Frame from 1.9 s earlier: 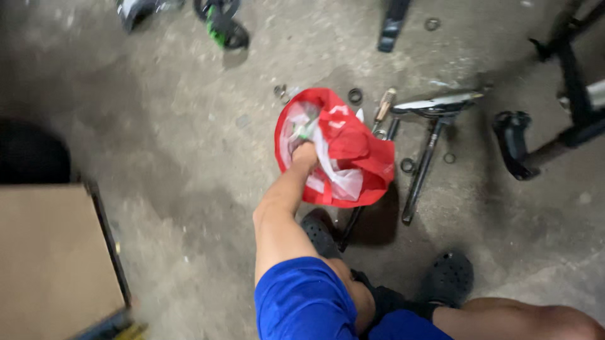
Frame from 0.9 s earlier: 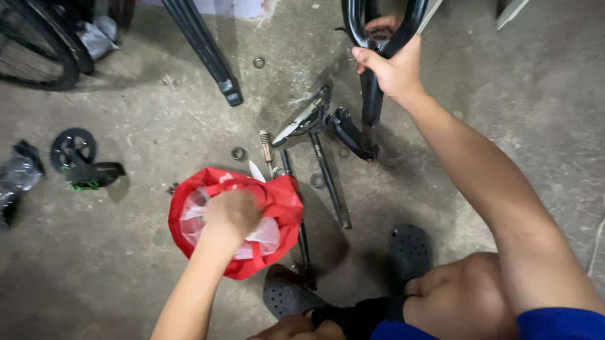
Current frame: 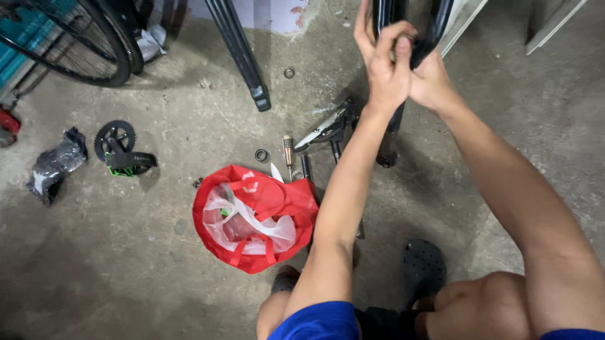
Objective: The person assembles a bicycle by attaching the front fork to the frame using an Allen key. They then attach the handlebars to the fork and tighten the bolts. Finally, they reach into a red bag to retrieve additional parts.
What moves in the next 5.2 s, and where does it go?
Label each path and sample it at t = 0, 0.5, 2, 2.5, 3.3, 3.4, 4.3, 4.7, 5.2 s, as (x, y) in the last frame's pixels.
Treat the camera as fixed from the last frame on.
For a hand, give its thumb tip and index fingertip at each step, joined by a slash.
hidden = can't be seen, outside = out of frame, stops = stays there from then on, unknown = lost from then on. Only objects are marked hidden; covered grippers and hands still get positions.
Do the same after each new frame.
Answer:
silver Allen key: hidden (479, 45) (423, 149) (403, 158) (402, 158) stops
left hand: (404, 34)/(407, 28) (454, 57)/(454, 46) (431, 45)/(377, 14) (435, 49)/(387, 21) (424, 50)/(370, 24) (425, 49)/(375, 25) (429, 50)/(383, 24) stops
right hand: (389, 57)/(391, 46) (405, 75)/(404, 66) (434, 147)/(432, 144) (415, 157)/(411, 153) (415, 158)/(411, 153) (412, 159)/(410, 153) (407, 158)/(407, 165) (406, 163)/(406, 158) (402, 165)/(407, 155)

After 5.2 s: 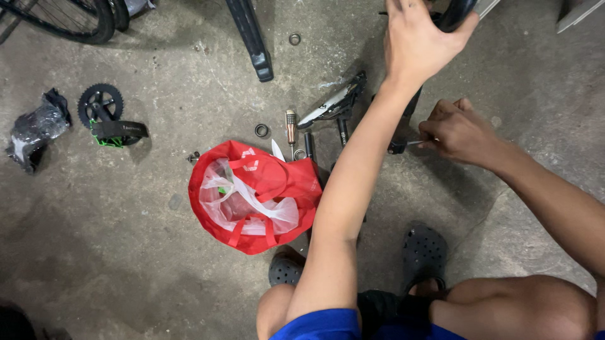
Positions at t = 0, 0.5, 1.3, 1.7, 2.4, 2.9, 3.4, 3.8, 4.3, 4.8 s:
silver Allen key: (417, 143) (413, 143) (416, 143) (416, 143) (417, 143) (419, 145) (384, 164) (387, 163) (393, 161) hidden
right hand: (421, 149)/(427, 137) (418, 152)/(415, 140) (416, 154)/(424, 140) (417, 151)/(420, 144) (416, 153)/(429, 143) (424, 146)/(430, 141) (376, 173)/(368, 163) (378, 166)/(374, 160) (377, 160)/(373, 156) (378, 157)/(374, 166)

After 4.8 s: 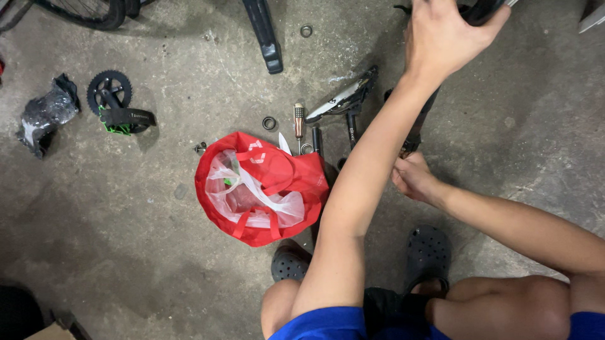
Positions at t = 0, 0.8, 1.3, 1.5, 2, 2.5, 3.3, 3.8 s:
black bicycle fork: (482, 12) (475, 12) (474, 15) (449, 12) (470, 22) (472, 17) (470, 9) (462, 17)
black bicycle frame: (428, 104) (430, 100) (430, 97) (431, 96) (434, 91) (430, 94) (424, 100) (422, 101)
left hand: (504, 10)/outside (491, 5)/outside (506, 8)/outside (491, 1)/outside outside outside outside outside
right hand: (387, 152)/(382, 161) (392, 152)/(396, 146) (399, 144)/(400, 138) (401, 146)/(400, 138) (394, 146)/(401, 141) (393, 142)/(397, 142) (393, 143)/(396, 137) (406, 164)/(408, 158)

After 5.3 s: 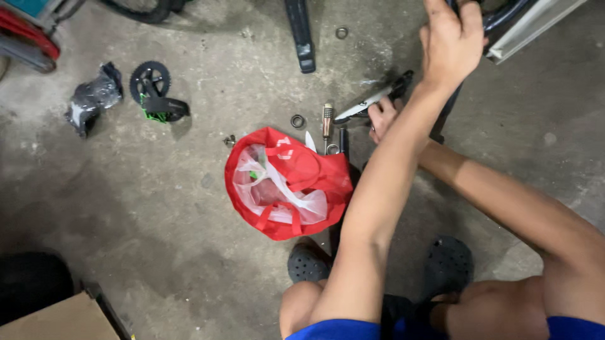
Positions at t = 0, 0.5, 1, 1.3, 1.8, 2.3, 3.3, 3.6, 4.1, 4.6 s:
black bicycle fork: (492, 21) (483, 20) (492, 22) (488, 22) (496, 30) (466, 21) (473, 24) (476, 24) (475, 23) (470, 28)
black bicycle frame: (451, 102) (446, 98) (456, 96) (450, 95) (455, 97) (433, 101) (444, 88) (442, 92) (448, 80) (440, 93)
black handlebar stem: (397, 102) (410, 134) (425, 171) (418, 164) (415, 163) (411, 161) (420, 161) (411, 203) stops
left hand: (467, 1)/outside (462, 3)/outside (472, 0)/outside outside outside/(471, 1) outside outside/(456, 5) outside/(452, 2) outside/(450, 5) outside
right hand: (371, 128)/(371, 111) (386, 171)/(379, 154) (419, 186)/(406, 165) (412, 182)/(398, 147) (398, 166)/(399, 152) (398, 172)/(395, 148) (425, 164)/(406, 149) (465, 116)/(424, 121) (463, 103)/(432, 114) (470, 71)/(484, 53)

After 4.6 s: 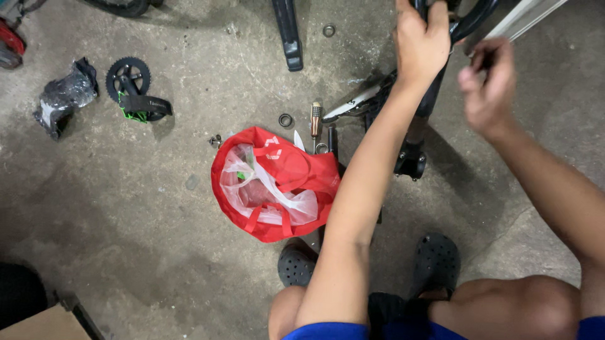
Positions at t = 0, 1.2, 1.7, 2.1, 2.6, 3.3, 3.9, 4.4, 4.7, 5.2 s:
black bicycle fork: (460, 28) (508, 52) (509, 65) (561, 33) (521, 57) (517, 53) (540, 24) (604, 14) outside outside
black bicycle frame: (431, 93) (465, 43) (470, 42) (493, 43) (465, 39) (461, 31) (481, 23) (492, 25) (495, 18) outside
left hand: outside (479, 126)/(462, 78) (492, 118)/(474, 63) (503, 124)/(488, 67) (522, 100)/(495, 45) (513, 91)/(489, 34) (508, 100)/(505, 47) (520, 126)/(522, 73) (513, 134)/(525, 94) (499, 87)/(512, 45)
right hand: (461, 72)/(473, 54) outside/(585, 23) outside/(599, 23) outside outside (575, 24)/(581, 10) outside outside outside outside

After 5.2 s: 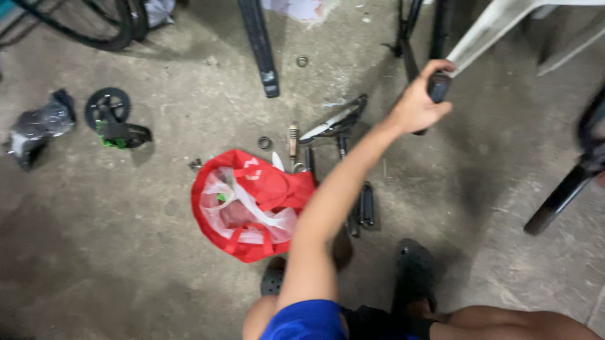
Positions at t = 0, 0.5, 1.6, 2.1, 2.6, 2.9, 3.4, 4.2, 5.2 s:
black bicycle fork: (588, 161) (531, 183) (468, 165) (467, 161) (464, 166) (466, 162) (458, 158) (523, 125) (466, 93)
black bicycle frame: (423, 28) (377, 18) (316, 36) (309, 31) (299, 29) (306, 36) (321, 49) (341, 46) (341, 46)
left hand: (450, 104)/(455, 68) (361, 67)/(363, 39) (270, 74)/(243, 54) (261, 75)/(226, 52) (248, 84)/(219, 66) (247, 92)/(222, 83) (265, 124)/(264, 127) (439, 113)/(440, 73) unknown
right hand: (578, 131)/(577, 137) (532, 157)/(534, 160) (460, 157)/(471, 163) (461, 157)/(475, 156) (459, 165)/(472, 168) (471, 162)/(481, 168) (464, 158)/(472, 159) (461, 126)/(465, 132) (404, 93)/(401, 64)

